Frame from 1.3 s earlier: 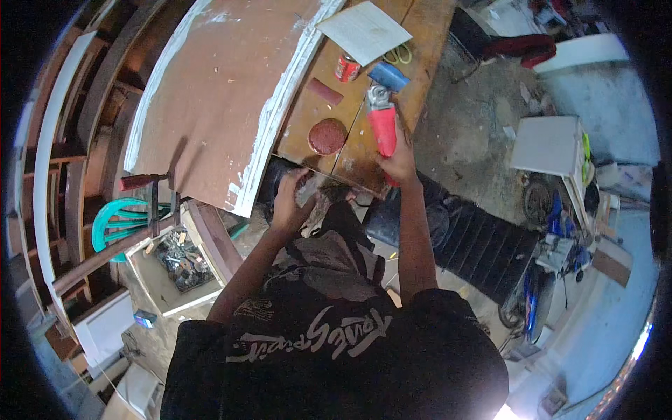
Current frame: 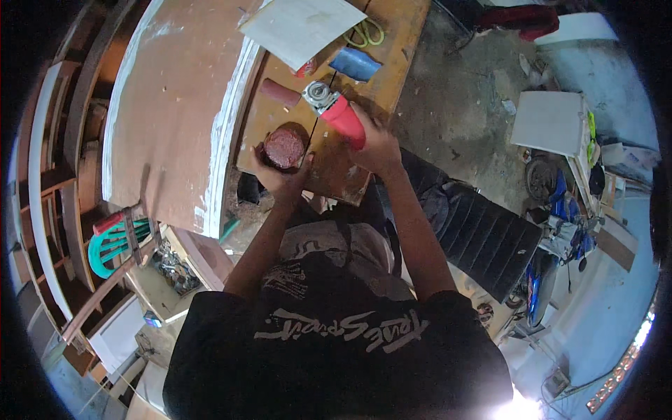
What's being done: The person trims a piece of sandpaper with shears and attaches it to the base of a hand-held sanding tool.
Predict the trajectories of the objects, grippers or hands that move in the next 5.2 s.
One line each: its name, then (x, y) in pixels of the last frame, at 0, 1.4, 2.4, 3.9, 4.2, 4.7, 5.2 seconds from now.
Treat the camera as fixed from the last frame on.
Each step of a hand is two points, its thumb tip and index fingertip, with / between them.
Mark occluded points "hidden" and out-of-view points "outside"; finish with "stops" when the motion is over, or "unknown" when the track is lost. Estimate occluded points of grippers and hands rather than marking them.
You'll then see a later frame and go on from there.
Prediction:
red angle grinder: (341, 118) (353, 129) stops
red sandpaper sheet with blue backing: (355, 64) (362, 72) (296, 191) (287, 145) (285, 148) (288, 147) (287, 153)
left hand: (311, 152)/(256, 141) (302, 158)/(259, 138) (291, 187)/(273, 156) (275, 138)/(264, 136) (272, 142)/(261, 139) (275, 138)/(257, 121) (280, 144)/(282, 118)
right hand: (349, 142)/(356, 101) (387, 71)/(388, 68) (348, 188)/(346, 173) (296, 131)/(304, 123) (295, 134)/(303, 125) (297, 135)/(310, 119) (293, 137)/(291, 124)

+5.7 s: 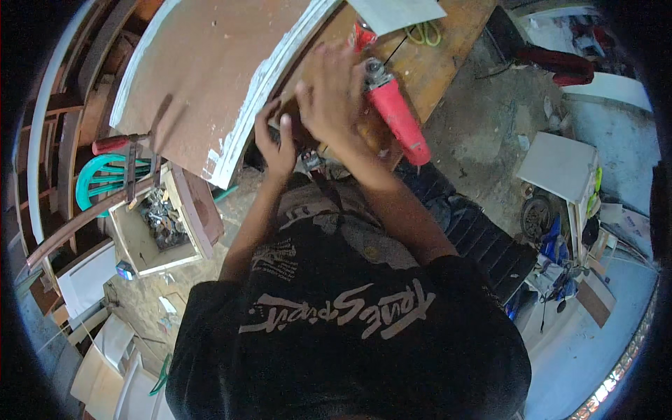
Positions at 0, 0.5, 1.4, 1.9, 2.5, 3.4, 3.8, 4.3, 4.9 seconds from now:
left hand: (286, 112)/(275, 97) (263, 150)/(254, 136) (312, 140)/(285, 112) stops
right hand: (305, 87)/(314, 57) (297, 82)/(316, 47) (300, 87)/(325, 52) (295, 99)/(307, 64) (294, 108)/(315, 70) (302, 108)/(315, 78) (288, 61)/(307, 17) (291, 78)/(307, 42) (292, 93)/(296, 58)

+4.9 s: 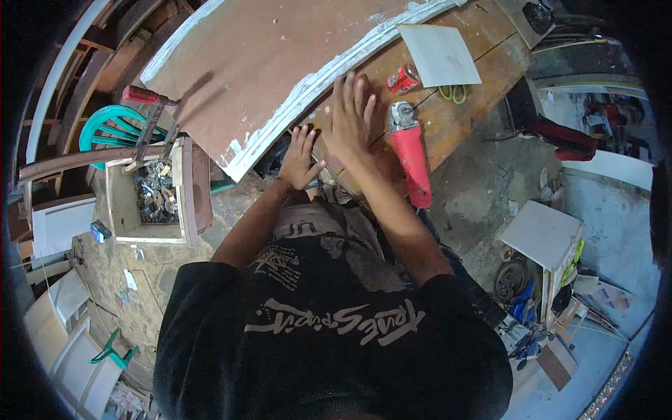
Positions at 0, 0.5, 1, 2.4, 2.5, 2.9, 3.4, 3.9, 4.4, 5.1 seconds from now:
right hand: (327, 110)/(341, 79) (327, 136)/(335, 108) (322, 147)/(327, 119) (332, 121)/(344, 97) (337, 114)/(349, 92) (333, 128)/(342, 104) (331, 127)/(338, 95) (333, 101)/(357, 65) (343, 109)/(360, 77) (356, 101)/(383, 72)

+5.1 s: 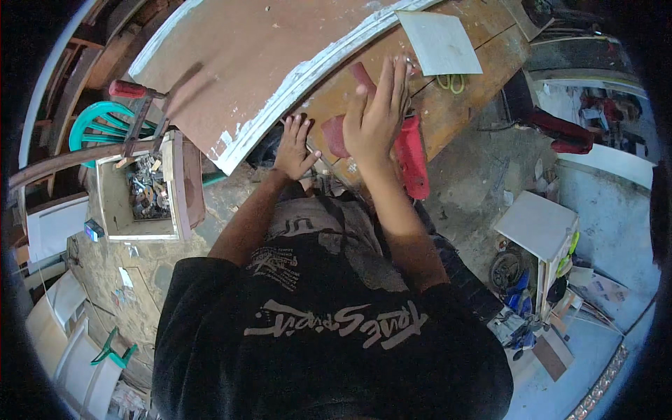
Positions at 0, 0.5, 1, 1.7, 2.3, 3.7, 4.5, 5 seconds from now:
right hand: (353, 89)/(382, 60) (348, 86)/(373, 60) (332, 113)/(349, 87) (342, 84)/(360, 60) (350, 75)/(372, 46) (331, 121)/(346, 96) (366, 74)/(389, 37) (331, 109)/(352, 82)

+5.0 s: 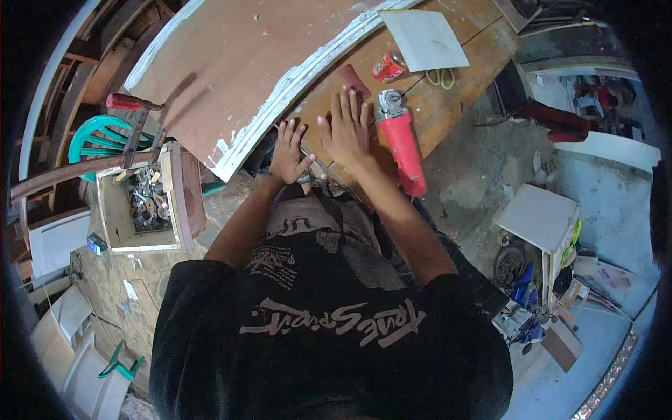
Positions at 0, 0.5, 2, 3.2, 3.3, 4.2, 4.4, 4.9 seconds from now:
round black sanding backing pad: hidden hidden hidden (413, 227) (413, 225) (420, 244) (417, 240) (430, 228)
red sandpaper sheet with blue backing: hidden hidden (357, 147) (312, 244) (311, 248) (382, 316) (378, 315) (375, 288)
right hand: (321, 112)/(340, 84) (323, 110)/(336, 83) (383, 161)/(386, 163) (418, 254)/(434, 249) (412, 255)/(439, 249) (415, 271)/(427, 288) (410, 277)/(419, 285) (423, 262)/(435, 275)

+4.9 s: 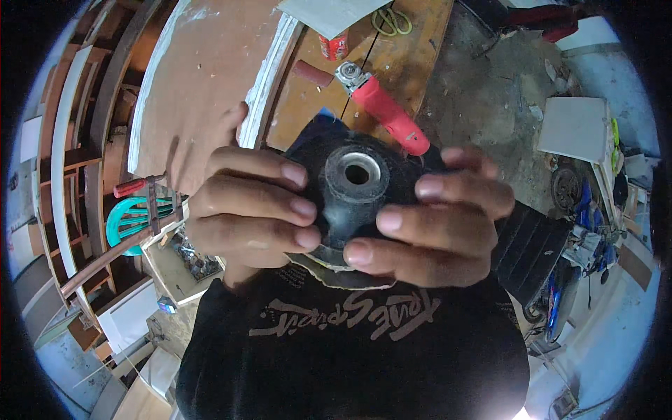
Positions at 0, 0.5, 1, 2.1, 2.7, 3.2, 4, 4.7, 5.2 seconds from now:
round black sanding backing pad: (352, 199) (353, 181) (349, 190) (356, 181) (345, 175) (332, 190) (353, 193) (347, 222) (351, 222)
red sandpaper sheet with blue backing: (346, 277) (341, 253) (346, 248) (366, 243) (355, 241) (340, 267) (358, 254) (398, 284) (354, 299)
left hand: (319, 239)/(303, 238) (317, 216)/(299, 214) (338, 262)/(312, 218) (322, 292)/(280, 181) (335, 237)/(320, 199) (299, 254)/(272, 209) (344, 271)/(337, 230) (320, 296)/(308, 281) (314, 294)/(307, 275)
right hand: (359, 241)/(358, 257) (393, 232)/(391, 218) (361, 263)/(371, 218) (378, 206)/(387, 198) (330, 256)/(348, 221) (360, 175)/(370, 143) (355, 253)/(373, 219) (365, 225)/(389, 205) (334, 267)/(347, 269)

